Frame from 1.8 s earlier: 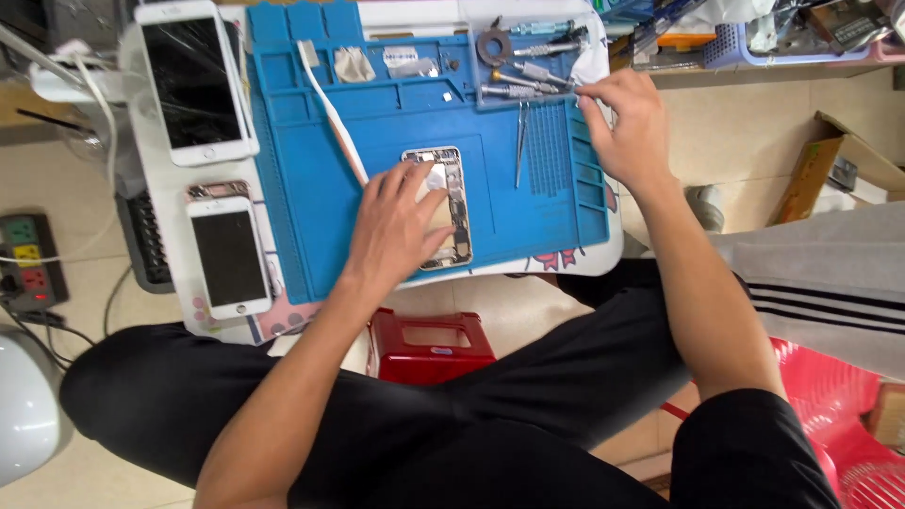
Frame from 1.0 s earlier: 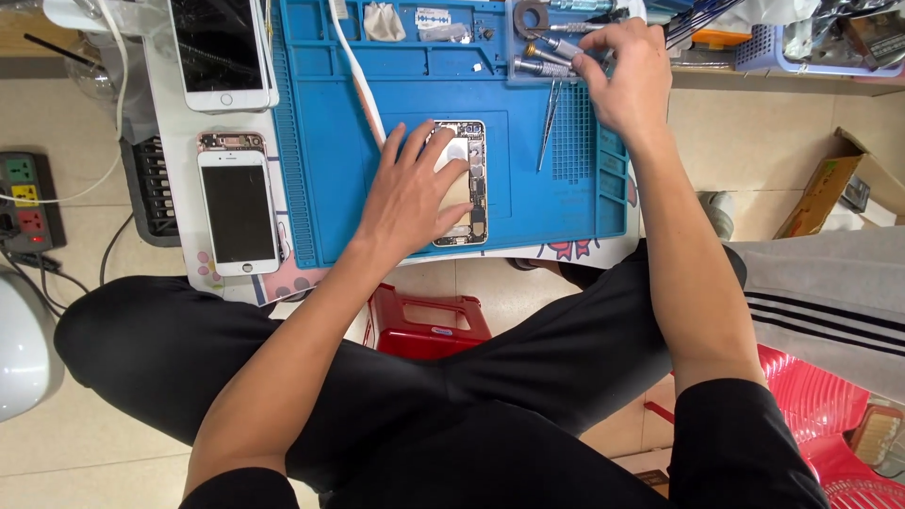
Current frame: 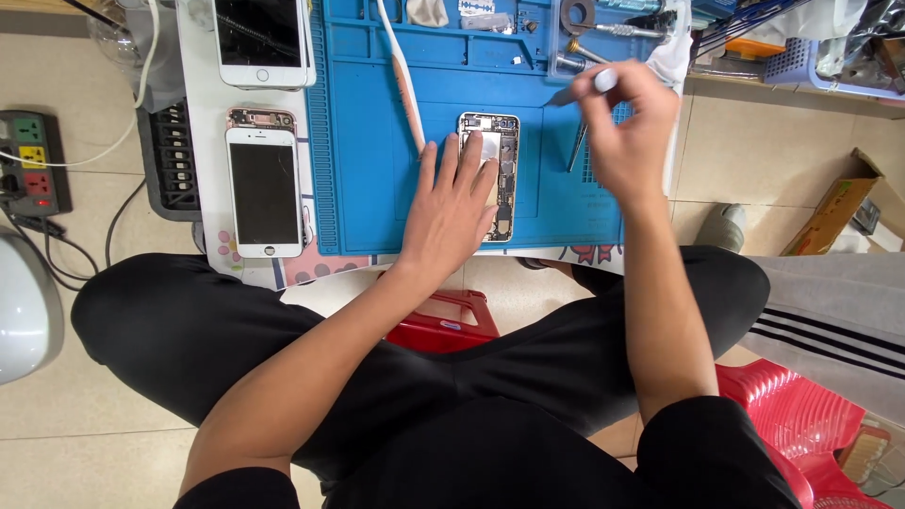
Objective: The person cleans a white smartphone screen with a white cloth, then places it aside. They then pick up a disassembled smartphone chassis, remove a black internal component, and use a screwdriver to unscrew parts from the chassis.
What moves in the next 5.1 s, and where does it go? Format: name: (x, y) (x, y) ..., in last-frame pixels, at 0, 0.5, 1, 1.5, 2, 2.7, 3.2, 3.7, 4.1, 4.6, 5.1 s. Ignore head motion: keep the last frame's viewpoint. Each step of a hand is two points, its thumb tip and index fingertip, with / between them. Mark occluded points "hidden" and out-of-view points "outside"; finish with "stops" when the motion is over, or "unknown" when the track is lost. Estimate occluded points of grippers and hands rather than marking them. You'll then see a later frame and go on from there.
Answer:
silver precision screwdriver: (581, 91) (553, 100) (503, 116) (536, 101) (519, 108) (518, 109) (509, 106) (511, 108) (579, 75) (635, 36) (617, 47)
white and pink toothbrush: (403, 78) (389, 73) (328, 67) (327, 75) stops
left hand: (498, 210)/(493, 158) (496, 209)/(481, 158) (431, 163)/(389, 123) (493, 197)/(479, 144) (506, 198)/(473, 133) (507, 199)/(475, 130) (505, 198)/(475, 129) (507, 199)/(476, 128) (509, 200)/(480, 128) (503, 177)/(484, 123) (502, 178)/(483, 124)
right hand: (583, 76)/(575, 87) (532, 103)/(534, 104) (491, 120)/(495, 116) (518, 107)/(520, 102) (505, 114)/(510, 107) (503, 114)/(509, 109) (498, 114)/(503, 80) (497, 112)/(513, 100) (560, 66)/(588, 64) (637, 39)/(650, 34) (619, 54)/(630, 46)

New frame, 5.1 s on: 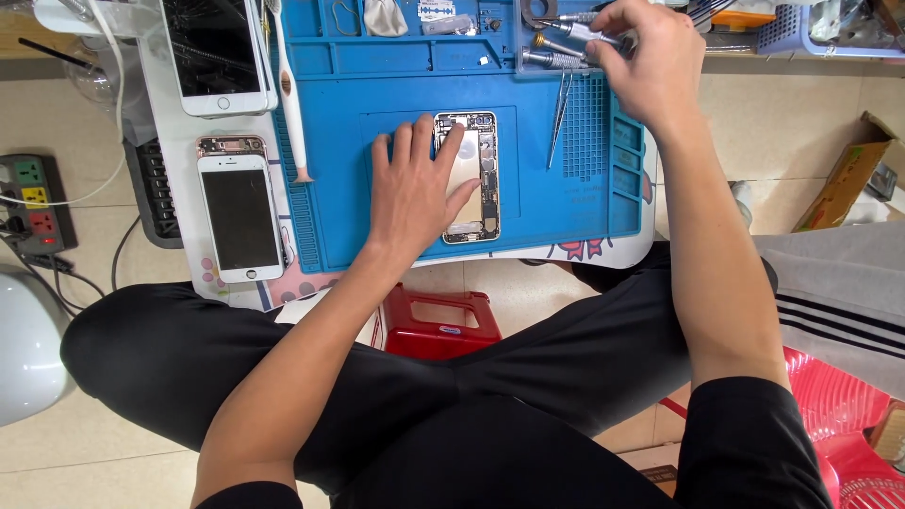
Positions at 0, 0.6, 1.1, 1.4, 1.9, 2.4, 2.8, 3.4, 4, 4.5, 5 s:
silver precision screwdriver: (584, 33) (568, 49) stops
metal tweezers: (559, 120) (558, 129) (528, 133) (502, 131) (498, 133) (499, 135) (499, 134) (499, 133) (493, 142) (499, 132) (497, 136)
right hand: (589, 39)/(599, 31) (575, 97)/(565, 103) (509, 126)/(503, 123) (484, 125)/(479, 122) (482, 129)/(476, 130) stops

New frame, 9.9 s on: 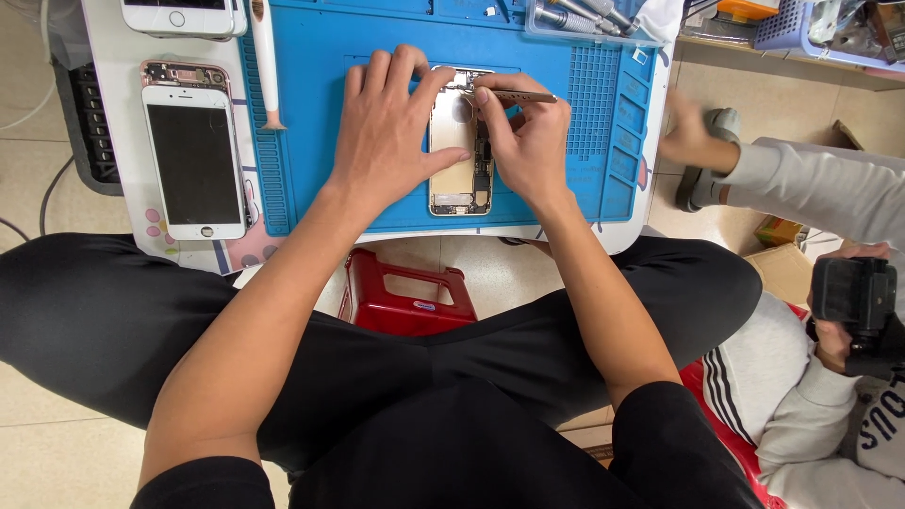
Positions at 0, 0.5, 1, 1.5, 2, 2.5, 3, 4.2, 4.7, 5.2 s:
metal tweezers: (512, 95) (512, 98) (511, 95) (514, 94) (516, 92) (513, 97) (515, 93) (518, 89) (517, 93) (540, 108)
right hand: (484, 88)/(474, 89) (484, 90)/(475, 90) (483, 89)/(473, 89) (483, 89)/(472, 93) (484, 88)/(473, 93) (483, 91)/(473, 90) (486, 89)/(476, 90) (482, 87)/(474, 87) (484, 89)/(474, 89) (550, 99)/(523, 86)

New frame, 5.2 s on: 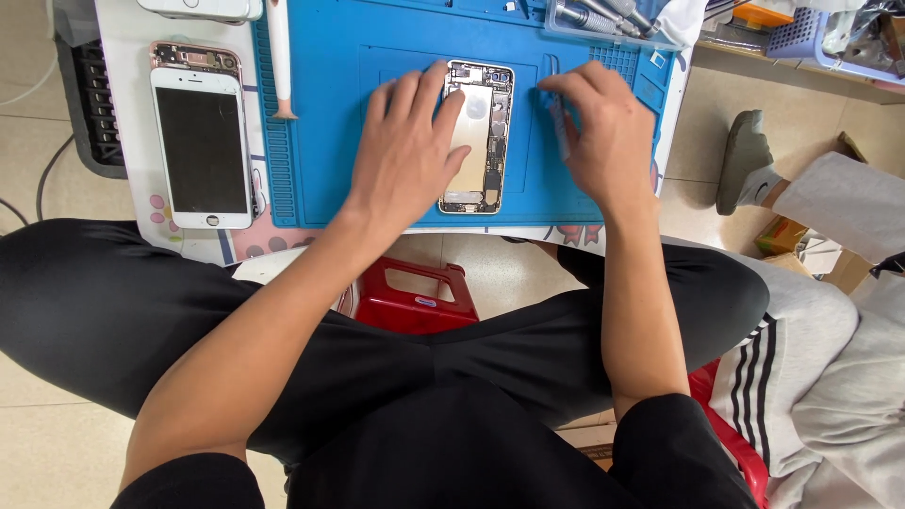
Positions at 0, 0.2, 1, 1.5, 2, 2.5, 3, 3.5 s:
silver precision screwdriver: (621, 7) (621, 7) outside (542, 9) (459, 39) (450, 56) (439, 58) (438, 63)
right hand: (567, 101)/(541, 87) (571, 96)/(545, 75) outside (527, 24)/(540, 26) (485, 58)/(488, 48) (468, 61)/(484, 58) (458, 43)/(476, 50) (451, 53)/(463, 45)

